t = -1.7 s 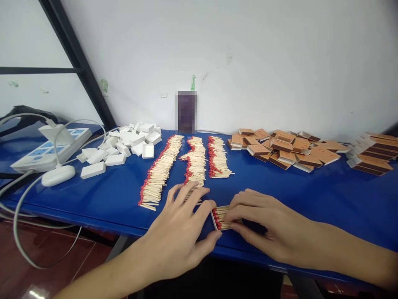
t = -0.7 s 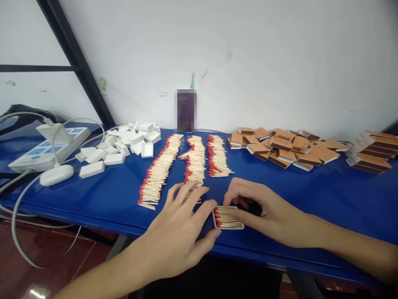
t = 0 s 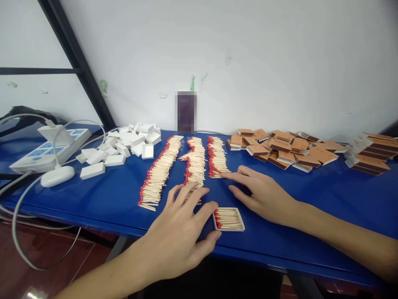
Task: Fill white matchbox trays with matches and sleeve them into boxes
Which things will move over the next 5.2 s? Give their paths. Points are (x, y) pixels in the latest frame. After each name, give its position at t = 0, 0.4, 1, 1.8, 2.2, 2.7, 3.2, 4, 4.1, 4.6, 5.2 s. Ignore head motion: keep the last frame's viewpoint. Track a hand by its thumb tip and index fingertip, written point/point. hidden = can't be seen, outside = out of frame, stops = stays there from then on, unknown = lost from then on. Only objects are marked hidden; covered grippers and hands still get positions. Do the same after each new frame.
right hand: (232, 185)/(221, 177) (232, 185)/(221, 178) (228, 182)/(224, 181) (227, 180)/(221, 181) (229, 184)/(225, 187) (229, 184)/(221, 183) (229, 184)/(225, 184) (226, 185)/(221, 183) (227, 185)/(221, 182) (228, 187)/(221, 187) (228, 184)/(223, 185)

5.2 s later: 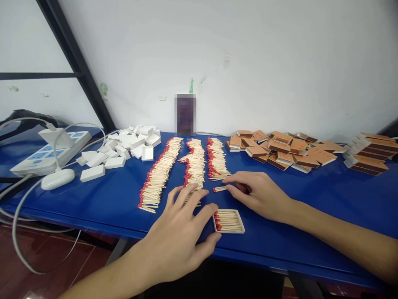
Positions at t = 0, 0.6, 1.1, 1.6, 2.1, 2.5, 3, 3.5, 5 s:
right hand: (228, 186)/(223, 187) (233, 179)/(229, 178) (235, 175)/(236, 178) (230, 183)/(232, 188) (232, 182)/(223, 182) (232, 181)/(221, 180) (232, 182)/(221, 182) (232, 183)/(219, 182) (236, 190)/(220, 185)

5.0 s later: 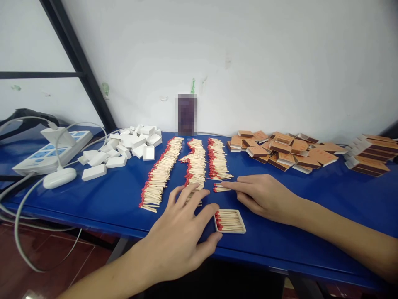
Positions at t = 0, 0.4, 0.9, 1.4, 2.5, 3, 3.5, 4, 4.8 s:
small bunch of red-tipped matches: (222, 187) (222, 188) (220, 188) (221, 190) (230, 195) (229, 195) (229, 202) (227, 214) hidden
left hand: (218, 231)/(219, 211) (218, 231)/(219, 211) (218, 230)/(219, 212) (217, 231)/(219, 211) (214, 227)/(217, 208) (215, 228)/(216, 209) (216, 227)/(217, 208) (216, 228)/(216, 209) (209, 226)/(227, 223)
right hand: (236, 190)/(221, 185) (235, 198)/(222, 188) (230, 196)/(217, 188) (229, 192)/(220, 187) (230, 190)/(236, 200) (233, 192)/(236, 201) (233, 198)/(235, 208) (231, 218)/(234, 225) (256, 163)/(256, 168)

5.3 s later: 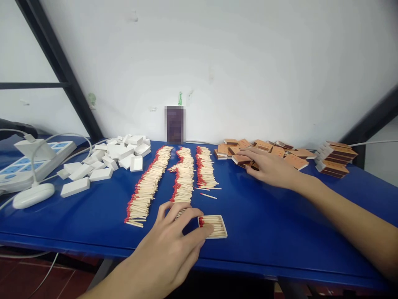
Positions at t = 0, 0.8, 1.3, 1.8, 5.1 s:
orange-brown matchbox sleeve: (243, 159) (244, 164) (236, 231) (232, 224) (340, 149)
right hand: (247, 166)/(237, 155) (241, 169)/(235, 159) (241, 242)/(228, 224) (237, 236)/(236, 221) (324, 163)/(340, 163)

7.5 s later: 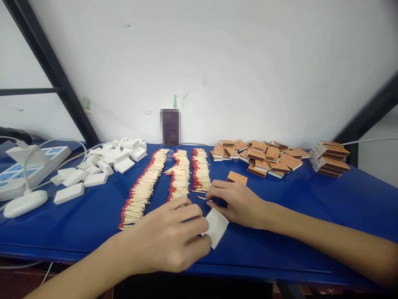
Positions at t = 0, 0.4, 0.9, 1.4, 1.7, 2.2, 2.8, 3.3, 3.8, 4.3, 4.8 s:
empty white matchbox tray: (215, 227) (202, 224) (199, 227) (200, 226) (200, 227) (201, 226) (203, 224) (208, 227) stops
small bunch of red-tipped matches: hidden hidden (200, 193) (207, 192) (208, 192) (208, 194) (207, 197) (208, 197) (209, 197) (206, 200) (206, 200)
left hand: (205, 235)/(201, 242) (199, 245)/(204, 243) outside/(218, 243) (185, 281)/(206, 225) (199, 276)/(208, 234) (189, 243)/(197, 239) (201, 256)/(211, 235) (201, 258)/(213, 239) (193, 258)/(211, 241) (195, 259)/(212, 241) (196, 259)/(212, 241)
right hand: (210, 201)/(209, 202) (202, 193)/(202, 199) (201, 194)/(201, 201) (215, 192)/(215, 197) (217, 192)/(214, 194) (216, 193)/(214, 196) (215, 199)/(210, 201) (215, 201)/(205, 202) (213, 197)/(209, 198) (210, 199)/(208, 201) (214, 192)/(208, 191)

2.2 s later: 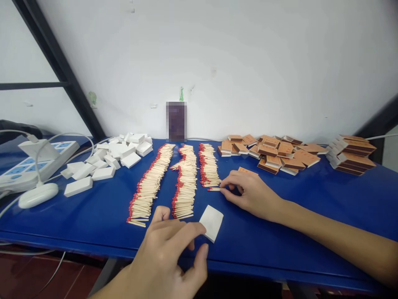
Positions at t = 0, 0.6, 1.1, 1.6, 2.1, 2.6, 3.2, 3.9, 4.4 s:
empty white matchbox tray: (211, 223) (212, 220) (217, 224) stops
left hand: (199, 239)/(208, 236) (211, 253)/(221, 232) (211, 254)/(223, 236) (202, 254)/(221, 238) (204, 255)/(222, 238) (206, 256)/(222, 238) (209, 257)/(222, 238) stops
right hand: (225, 189)/(223, 192) (224, 195)/(218, 197) (224, 198)/(213, 198) (222, 193)/(217, 194) (219, 195)/(216, 197) (223, 188)/(216, 187) (222, 190)/(213, 190) stops

